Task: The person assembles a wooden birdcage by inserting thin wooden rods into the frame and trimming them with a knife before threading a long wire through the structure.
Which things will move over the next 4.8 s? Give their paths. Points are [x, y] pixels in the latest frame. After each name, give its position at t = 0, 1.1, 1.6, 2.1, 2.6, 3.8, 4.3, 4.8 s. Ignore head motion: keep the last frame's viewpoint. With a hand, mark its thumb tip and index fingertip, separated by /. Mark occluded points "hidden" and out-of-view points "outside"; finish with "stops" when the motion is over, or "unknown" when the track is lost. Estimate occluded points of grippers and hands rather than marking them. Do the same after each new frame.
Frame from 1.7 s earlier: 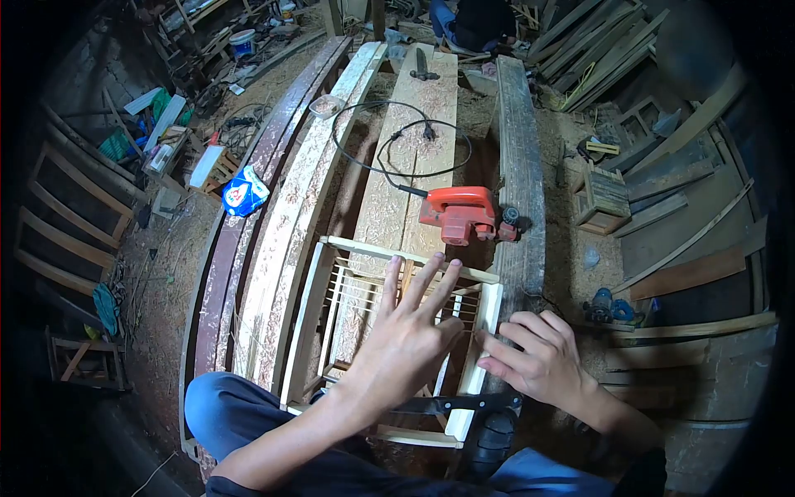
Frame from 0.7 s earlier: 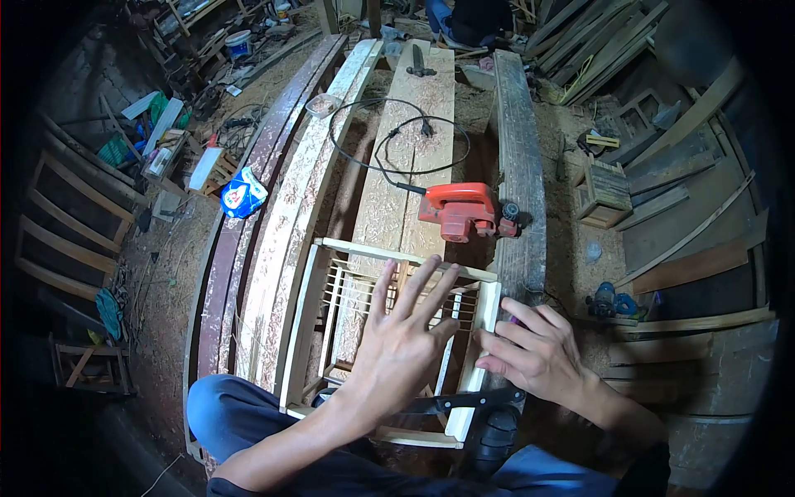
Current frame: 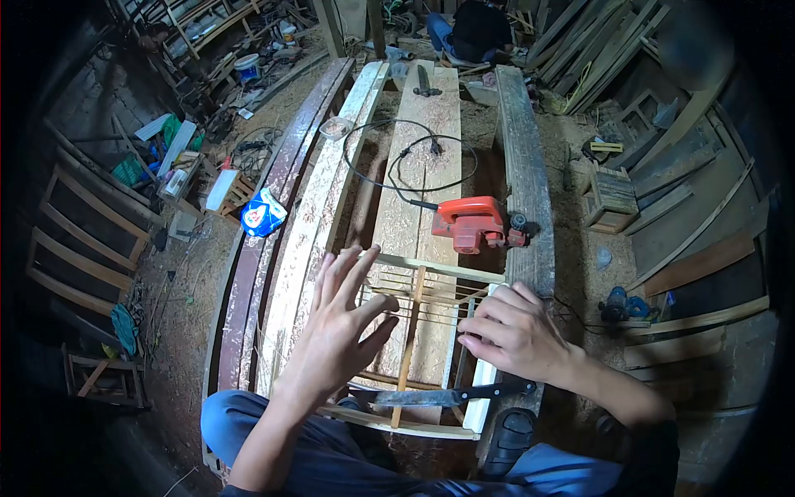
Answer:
right hand: [465, 339]/[469, 328] [440, 325]/[448, 323] [442, 325]/[450, 321] [447, 325]/[455, 321] [452, 327]/[462, 324] [463, 329]/[463, 322] [469, 324]/[472, 321] [459, 329]/[467, 325]

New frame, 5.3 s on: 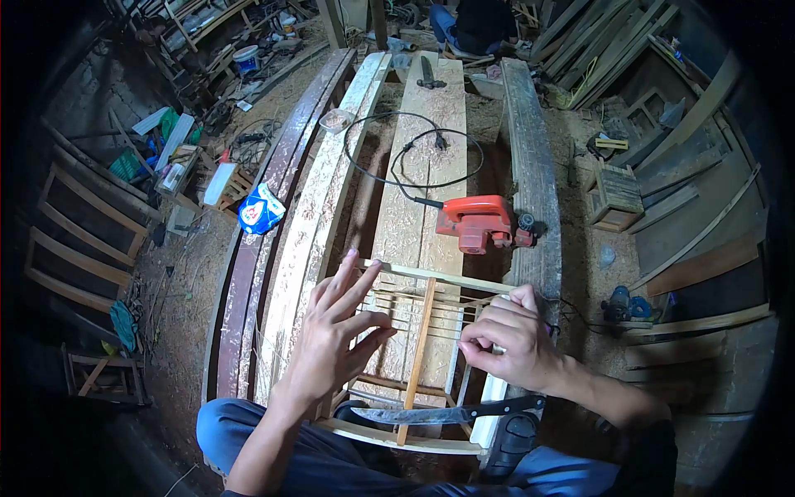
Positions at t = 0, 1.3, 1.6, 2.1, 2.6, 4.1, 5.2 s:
wooden birdcage frame: [416, 355] [427, 363] [432, 362] [432, 362] [424, 363] [142, 400] [184, 466]
black-handled knife: [455, 414] [502, 365] [575, 305] [542, 306] [455, 350] [115, 404] [148, 453]
left hand: [387, 331]/[383, 320] [448, 314]/[457, 286] [496, 335]/[499, 296] [479, 377]/[475, 326] [371, 396]/[337, 348] [136, 441]/[126, 431] [167, 495]/[163, 496]
right hand: [463, 341]/[469, 342] [511, 378]/[520, 361] [573, 322]/[584, 304] [554, 338]/[560, 311] [464, 368]/[457, 338] [121, 418]/[104, 394] [150, 460]/[136, 442]

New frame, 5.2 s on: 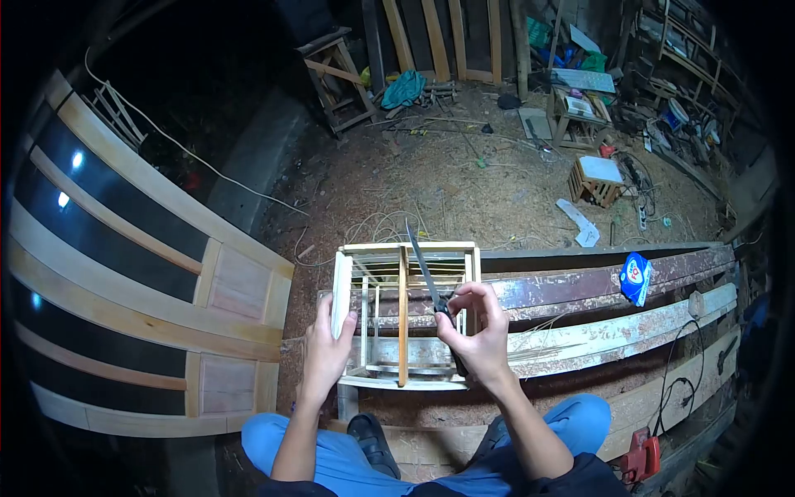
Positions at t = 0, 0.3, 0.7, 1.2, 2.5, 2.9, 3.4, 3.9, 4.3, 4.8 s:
wooden birdcage frame: [405, 316] [377, 325] [366, 319] [377, 318] [363, 321] stops
black-handled knife: [437, 301] [393, 315] [371, 306] [384, 308] [511, 308] [556, 327] stops
left hand: [351, 310]/[333, 293] [319, 321]/[310, 305] [300, 320]/[296, 304] [311, 313]/[307, 295] [448, 388]/[456, 368] [511, 359]/[512, 349] [538, 359]/[534, 353] [545, 350]/[544, 343] [544, 348]/[543, 340] [546, 342]/[546, 332]
right hand: [437, 314]/[455, 289] [387, 328]/[401, 305] [364, 317]/[374, 295] [377, 318]/[388, 295] [506, 316]/[527, 296] [556, 334]/[568, 321] [564, 340]/[572, 327] stops

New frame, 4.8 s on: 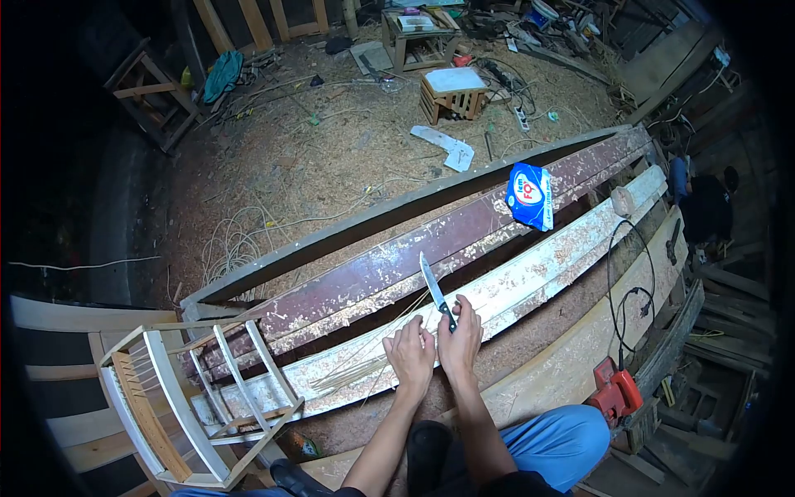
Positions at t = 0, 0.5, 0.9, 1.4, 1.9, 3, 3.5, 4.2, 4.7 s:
wooden birdcage frame: [194, 400] [194, 400] [194, 400] [191, 384] [229, 369] [214, 383] [217, 383] [217, 375] [226, 373]
thin wooden rod: [395, 357] [401, 329] [304, 373] [106, 438] [136, 404] [144, 406] [143, 407] [125, 403] [127, 405]
left hand: [424, 329]/[419, 316] [412, 335]/[402, 315] [309, 386]/[290, 369] [113, 459]/[98, 444] [142, 426]/[129, 408] [144, 421]/[130, 398] [145, 423]/[132, 402] [130, 431]/[121, 403] [132, 416]/[118, 396]
right hand: [445, 316]/[459, 293] [419, 312]/[426, 300] [278, 339]/[288, 328] [120, 437]/[111, 433] [154, 417]/[132, 407] [159, 415]/[141, 404] [160, 417]/[141, 405] [141, 405]/[129, 401] [133, 406]/[130, 402]

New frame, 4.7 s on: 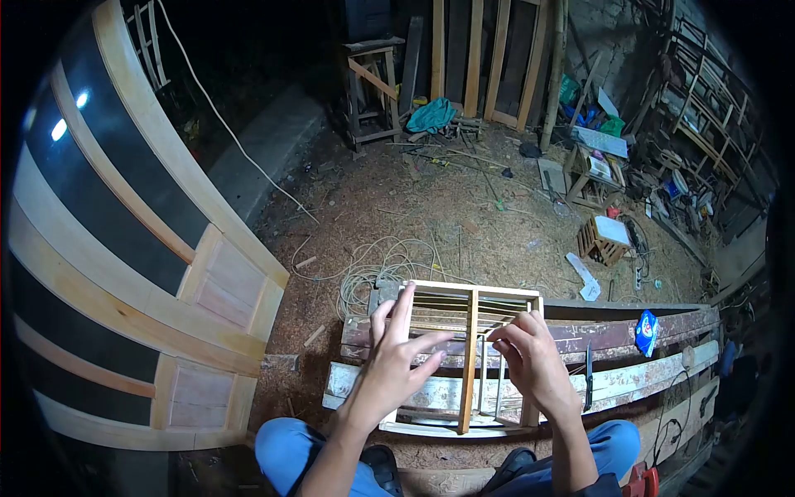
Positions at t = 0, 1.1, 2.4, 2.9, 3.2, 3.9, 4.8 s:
left hand: [441, 351]/[448, 325] [414, 335]/[420, 330] [416, 340]/[414, 332] stops

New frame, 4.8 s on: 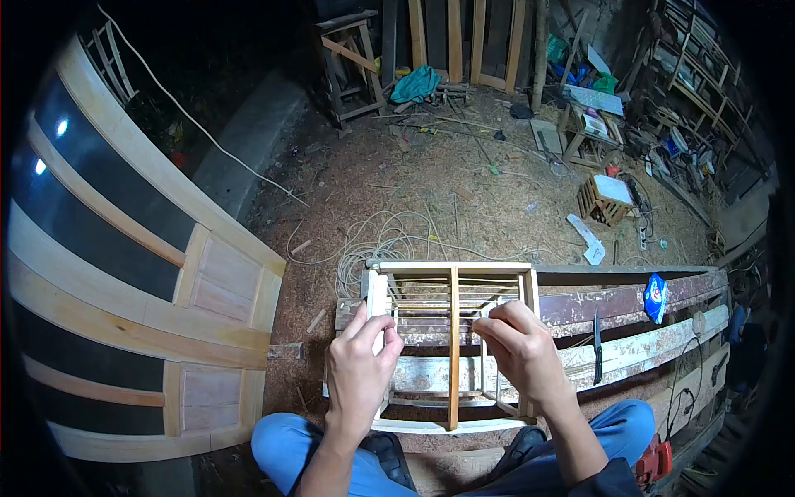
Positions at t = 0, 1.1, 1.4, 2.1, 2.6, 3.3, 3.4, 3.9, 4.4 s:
thin wooden rod: [435, 318] [458, 326] [456, 324] [487, 324] [506, 321] stops
left hand: [393, 330]/[389, 318] [392, 331]/[389, 324] [390, 329]/[387, 325] [471, 344]/[472, 329] [495, 330]/[496, 316] stops
right hand: [482, 334]/[480, 323] [523, 329]/[525, 320] [511, 329]/[515, 321] [515, 333]/[519, 324] [514, 334]/[521, 325] [514, 335]/[537, 294] stops

